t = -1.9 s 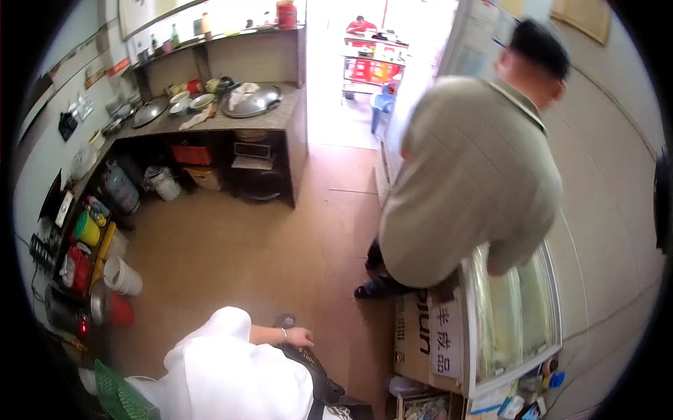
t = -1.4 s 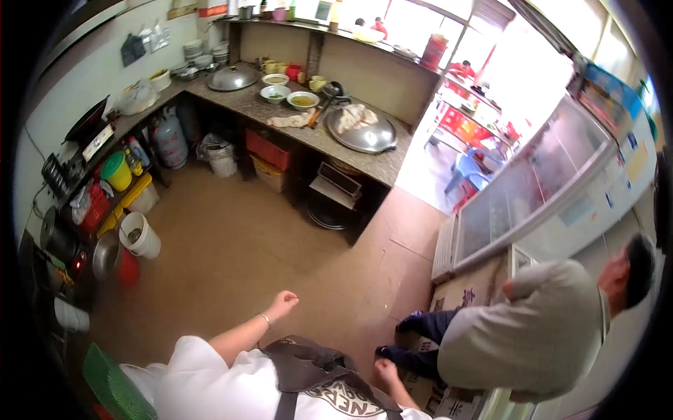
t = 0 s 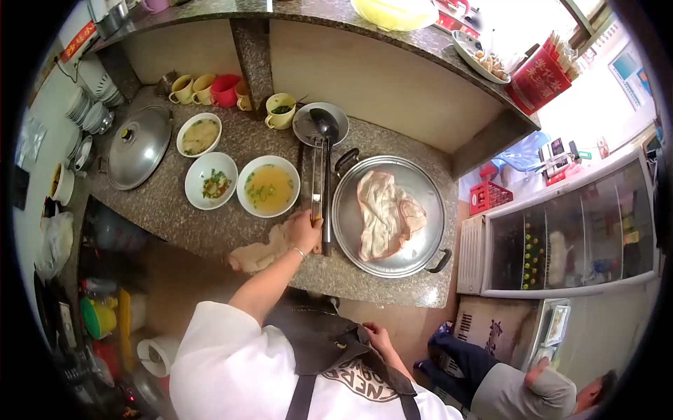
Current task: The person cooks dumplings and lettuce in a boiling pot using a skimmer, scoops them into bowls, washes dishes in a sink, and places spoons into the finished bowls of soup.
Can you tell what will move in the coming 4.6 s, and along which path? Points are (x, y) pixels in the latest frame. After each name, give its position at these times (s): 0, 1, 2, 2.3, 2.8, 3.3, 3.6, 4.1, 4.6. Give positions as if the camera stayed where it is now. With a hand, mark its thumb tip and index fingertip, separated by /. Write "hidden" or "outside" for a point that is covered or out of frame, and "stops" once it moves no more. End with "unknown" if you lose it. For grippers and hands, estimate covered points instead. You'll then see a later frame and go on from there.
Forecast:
large steel pot lid: (389, 217) (395, 218) (313, 163) (256, 176) (224, 194) (232, 193) (238, 191) (238, 194) (228, 203)
white cloth with red trim: (387, 214) (393, 220) (286, 152) (228, 175) (199, 197) (205, 197) (210, 194) (211, 196) (200, 206)
wire skimmer with wooden handle: (318, 181) (459, 240) (422, 263) (414, 233) (404, 220) (406, 246) (397, 261) (394, 236) (416, 248)
left hand: (319, 220)/(310, 211) (401, 224)/(401, 202) (296, 128)/(289, 113) (233, 151)/(222, 131) (201, 175)/(189, 155) (208, 174)/(198, 154) (215, 171)/(205, 152) (215, 173)/(206, 155) (202, 183)/(194, 164)
right hand: (364, 327)/(364, 325) (416, 304)/(420, 300) (420, 314)/(426, 302) (417, 267)/(422, 260) (415, 248)/(419, 244) (417, 272)/(420, 269) (410, 284)/(412, 280) (401, 255)/(402, 241) (429, 268)/(427, 260)

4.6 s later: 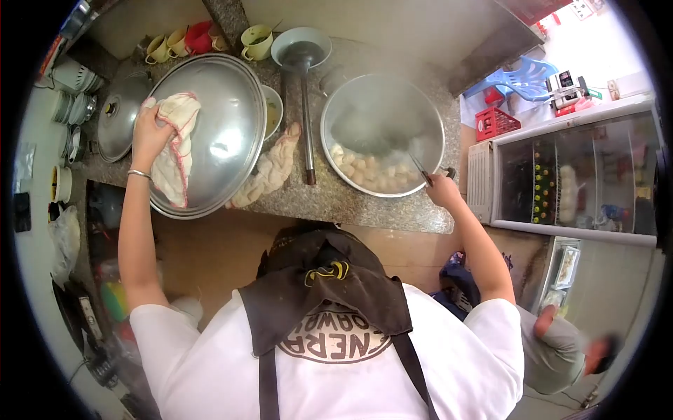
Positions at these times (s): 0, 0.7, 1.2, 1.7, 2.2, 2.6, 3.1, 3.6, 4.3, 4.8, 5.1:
large steel pot lid: (204, 136) (203, 136) (202, 138) (202, 141) (205, 143) (200, 152) (204, 151) (201, 155) (203, 145) (197, 146) (193, 150)
white cloth with red trim: (173, 145) (173, 145) (173, 147) (171, 150) (173, 152) (169, 164) (172, 161) (169, 166) (171, 156) (167, 159) (162, 161)
wire skimmer with wooden handle: (416, 165) (376, 166) (405, 162) (386, 184) (394, 148) (404, 175) (384, 156) (410, 182) (384, 163) (393, 156) (323, 105)
batch of white dumplings: (373, 171) (356, 158) (361, 158) (355, 150) (357, 144) (355, 134) (360, 125) (365, 117) (381, 114) (386, 121) (386, 121)
left hand: (172, 121)/(163, 105) (172, 121)/(162, 105) (172, 124)/(163, 109) (172, 128)/(163, 111) (172, 130)/(163, 113) (165, 142)/(157, 124) (167, 140)/(161, 123) (165, 145)/(158, 126) (165, 136)/(160, 115) (162, 138)/(158, 116) (161, 142)/(157, 118)
right hand: (431, 187)/(429, 178) (389, 190)/(390, 177) (410, 180)/(412, 166) (397, 199)/(393, 197) (401, 177)/(405, 164) (408, 191)/(407, 188) (386, 179)/(390, 165) (418, 198)/(418, 197) (388, 209)/(396, 193) (388, 207)/(401, 188) (331, 160)/(342, 138)

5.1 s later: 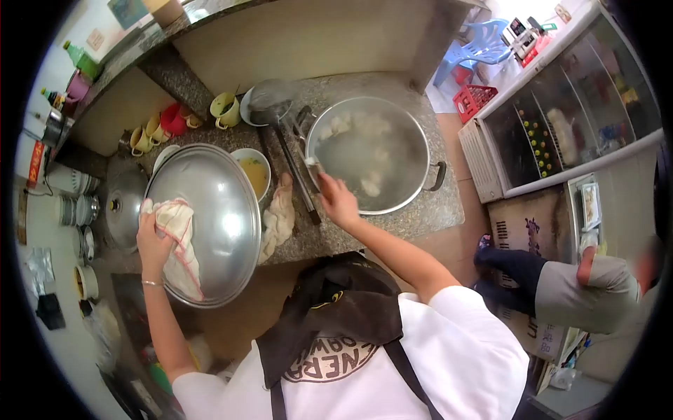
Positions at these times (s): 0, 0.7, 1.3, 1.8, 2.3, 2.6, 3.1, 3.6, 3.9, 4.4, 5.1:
large steel pot lid: (201, 225) (224, 205) (369, 156) (368, 158) (357, 166) stops
white cloth with red trim: (177, 241) (194, 213) (361, 148) (361, 139) (355, 153) stops
wire skimmer with wooden handle: (302, 149) (287, 160) stops
left hand: (170, 226)/(160, 207) (200, 195)/(193, 172) (386, 146)/(385, 132) (384, 169)/(376, 145) (288, 352)/(291, 352) (295, 380)/(298, 378) (314, 378)/(317, 377) (309, 356)/(314, 355) (305, 356)/(309, 355) (303, 354)/(308, 353) (280, 325)/(284, 324)
right hand: (324, 197)/(325, 174) (317, 242)/(314, 235) (427, 281)/(425, 278) (429, 271)/(426, 269) (358, 282)/(357, 279) (301, 303)/(298, 297) (270, 251)/(272, 239) (275, 206)/(281, 197) stops

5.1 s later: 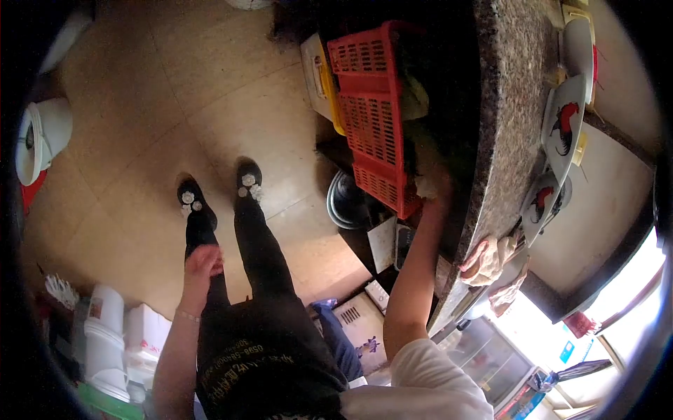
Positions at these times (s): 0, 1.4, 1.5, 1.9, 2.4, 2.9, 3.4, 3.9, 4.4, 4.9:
bunch of green lettuce leaves: (426, 157) (361, 161) (359, 159) (312, 160) (273, 174) (306, 171) (298, 170) (428, 290) (462, 333) (436, 343)
left hand: (215, 253)/(217, 251) (361, 202)/(365, 166) (360, 192)/(365, 167) (330, 183)/(337, 164) (286, 187)/(299, 170) (328, 209)/(321, 179) (330, 240)/(324, 209) (499, 403)/(497, 375) (507, 371)/(502, 361) (507, 304)/(516, 295)
right hand: (437, 164)/(435, 160) (369, 201)/(392, 172) (367, 198)/(389, 172) (422, 171)/(432, 159) (424, 138)/(424, 136) (422, 207)/(423, 196) (423, 196)/(415, 180) (481, 377)/(480, 356) (483, 374)/(485, 360) (460, 369)/(458, 361)

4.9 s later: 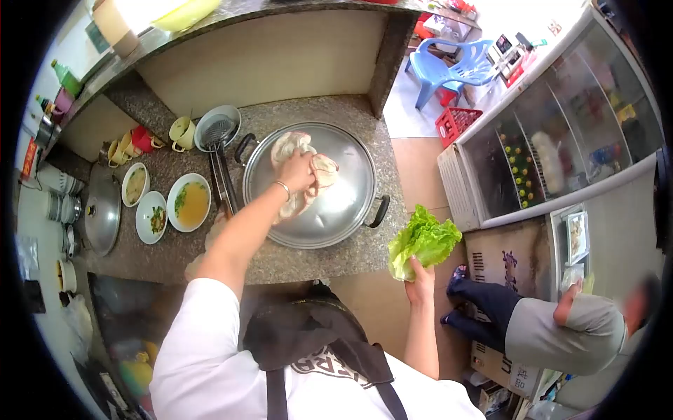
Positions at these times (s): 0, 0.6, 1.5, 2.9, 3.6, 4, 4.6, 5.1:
large steel pot lid: (309, 185) (183, 171) (112, 244) (118, 236) (120, 240) (122, 243) (121, 246) (125, 241)
white cloth with red trim: (301, 173) (145, 175) (92, 252) (97, 245) (98, 249) (101, 251) (101, 254) (104, 249)
wire skimmer with wooden handle: (217, 170) (217, 170) (214, 178) (318, 241) (281, 237) (282, 210) (259, 227) (268, 229)
bunch of green lettuce leaves: (423, 241) (153, 232) stops
left hand: (313, 176)/(312, 156) (143, 160)/(136, 141) (84, 245)/(77, 233) (89, 238)/(82, 225) (89, 241)/(83, 228) (91, 245)/(84, 231) (91, 248)/(84, 233) (95, 243)/(89, 230)
right hand: (412, 257)/(418, 245) (313, 226)/(332, 198) (218, 218)/(227, 207) (321, 279)/(321, 285) (291, 243)/(276, 246) (289, 215)/(276, 220) (277, 250)/(263, 254) (282, 242)/(267, 246)

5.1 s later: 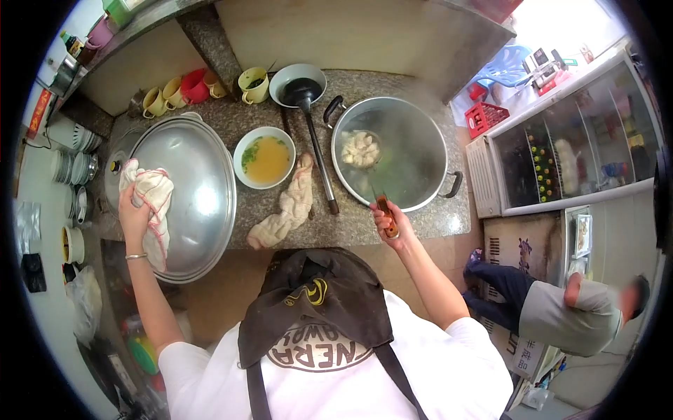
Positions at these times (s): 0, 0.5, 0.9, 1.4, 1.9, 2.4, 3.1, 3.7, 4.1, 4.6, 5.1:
large steel pot lid: (179, 198) (177, 204) (172, 205) (170, 201) (167, 209) (166, 220) (163, 228) (159, 234) (162, 229) (171, 225) (177, 218)
white cloth with red trim: (150, 208) (148, 213) (145, 214) (142, 209) (142, 217) (144, 227) (143, 235) (141, 242) (144, 236) (143, 233) (147, 225)
wire skimmer with wooden handle: (374, 189) (371, 181) (384, 180) (424, 175) (404, 195) (404, 186) (344, 170) (301, 172) (319, 157) (389, 183) (405, 200)
batch of white dumplings: (360, 149) (355, 139) (365, 138) (408, 117) (389, 153) (384, 144) (307, 119) (265, 153) stops
left hand: (144, 199)/(135, 182) (142, 205)/(132, 188) (139, 207)/(129, 188) (138, 200)/(127, 184) (136, 208)/(126, 192) (139, 219)/(128, 204) (139, 227)/(127, 213) (138, 232)/(126, 220) (139, 229)/(128, 214) (140, 225)/(130, 209) (143, 218)/(135, 200)
right hand: (388, 202)/(372, 205) (385, 195)/(370, 197) (404, 205)/(389, 205) (442, 219)/(426, 212) (427, 228)/(412, 222) (425, 222)/(412, 218) (379, 225)/(365, 217) (329, 222)/(327, 208) (341, 216)/(344, 197) (399, 232)/(397, 224) (421, 249)/(417, 239)

